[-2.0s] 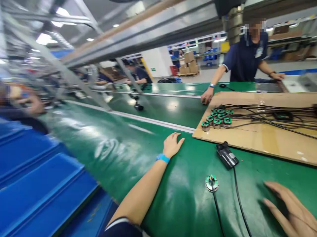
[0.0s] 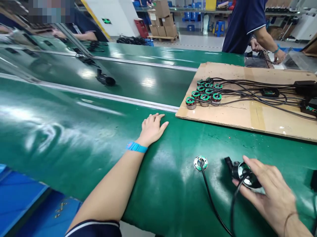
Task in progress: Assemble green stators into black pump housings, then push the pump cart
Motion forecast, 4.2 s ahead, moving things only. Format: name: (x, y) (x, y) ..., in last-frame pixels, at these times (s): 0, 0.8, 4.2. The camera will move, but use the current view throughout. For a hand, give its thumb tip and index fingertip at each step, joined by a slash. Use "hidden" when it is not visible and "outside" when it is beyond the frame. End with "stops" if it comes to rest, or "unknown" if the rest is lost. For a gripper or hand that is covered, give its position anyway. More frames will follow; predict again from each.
black pump housing: (244, 174) (209, 140) (209, 140)
green stator with cable: (201, 163) (201, 163) (210, 190)
left hand: (166, 123)/(163, 116) (171, 126)/(168, 119) (185, 171)/(170, 168)
right hand: (244, 179)/(249, 159) (235, 178)/(229, 168) (209, 202)/(216, 183)

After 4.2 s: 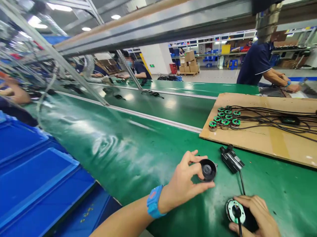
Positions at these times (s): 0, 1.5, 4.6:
black pump housing: (207, 170) (241, 221) (234, 234)
green stator with cable: (235, 211) (256, 229) (236, 231)
left hand: (212, 185)/(200, 179) outside/(251, 211) (201, 171)/(193, 153)
right hand: (235, 225)/(241, 205) outside/(255, 213) outside/(235, 210)

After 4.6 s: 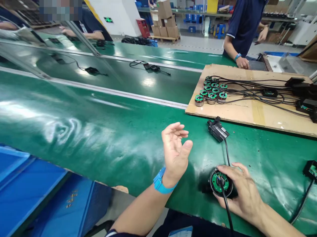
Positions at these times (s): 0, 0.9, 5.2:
black pump housing: (218, 184) (246, 187) hidden
green stator with cable: (199, 100) (199, 100) (209, 93)
left hand: (189, 139)/(179, 124) (179, 137)/(168, 124) (216, 98)/(211, 94)
right hand: (218, 191)/(220, 168) (223, 194)/(231, 164) unknown

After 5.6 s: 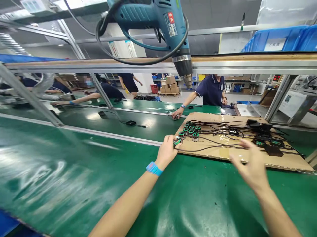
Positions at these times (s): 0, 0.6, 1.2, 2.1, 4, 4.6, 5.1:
green stator with cable: (176, 142) (171, 173) (185, 183) (184, 182) (201, 192) stops
green stator with cable: hidden (177, 170) (213, 191) stops
left hand: (179, 143)/(175, 142) (177, 174)/(176, 169) (189, 191)/(189, 166) (187, 192)/(190, 174) (190, 202)/(195, 177) (191, 193)/(196, 176) (191, 195)/(196, 181)
right hand: (228, 158)/(238, 142) (248, 208)/(246, 208) outside outside outside outside outside

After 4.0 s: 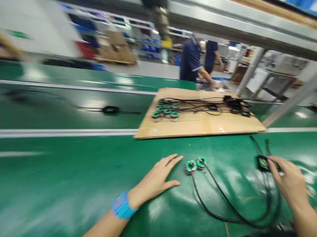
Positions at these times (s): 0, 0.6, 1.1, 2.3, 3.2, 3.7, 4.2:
green stator with cable: (201, 163) (201, 163) (201, 163) (201, 163) (201, 163) (201, 163) (194, 166)
left hand: (181, 180)/(183, 156) (180, 171)/(183, 155) (181, 173)/(183, 159) (181, 175)/(183, 161) (182, 175)/(184, 160) (181, 178)/(181, 161) (177, 177)/(177, 160)
right hand: (274, 167)/(274, 163) (278, 172)/(278, 171) (269, 173)/(267, 173) unknown

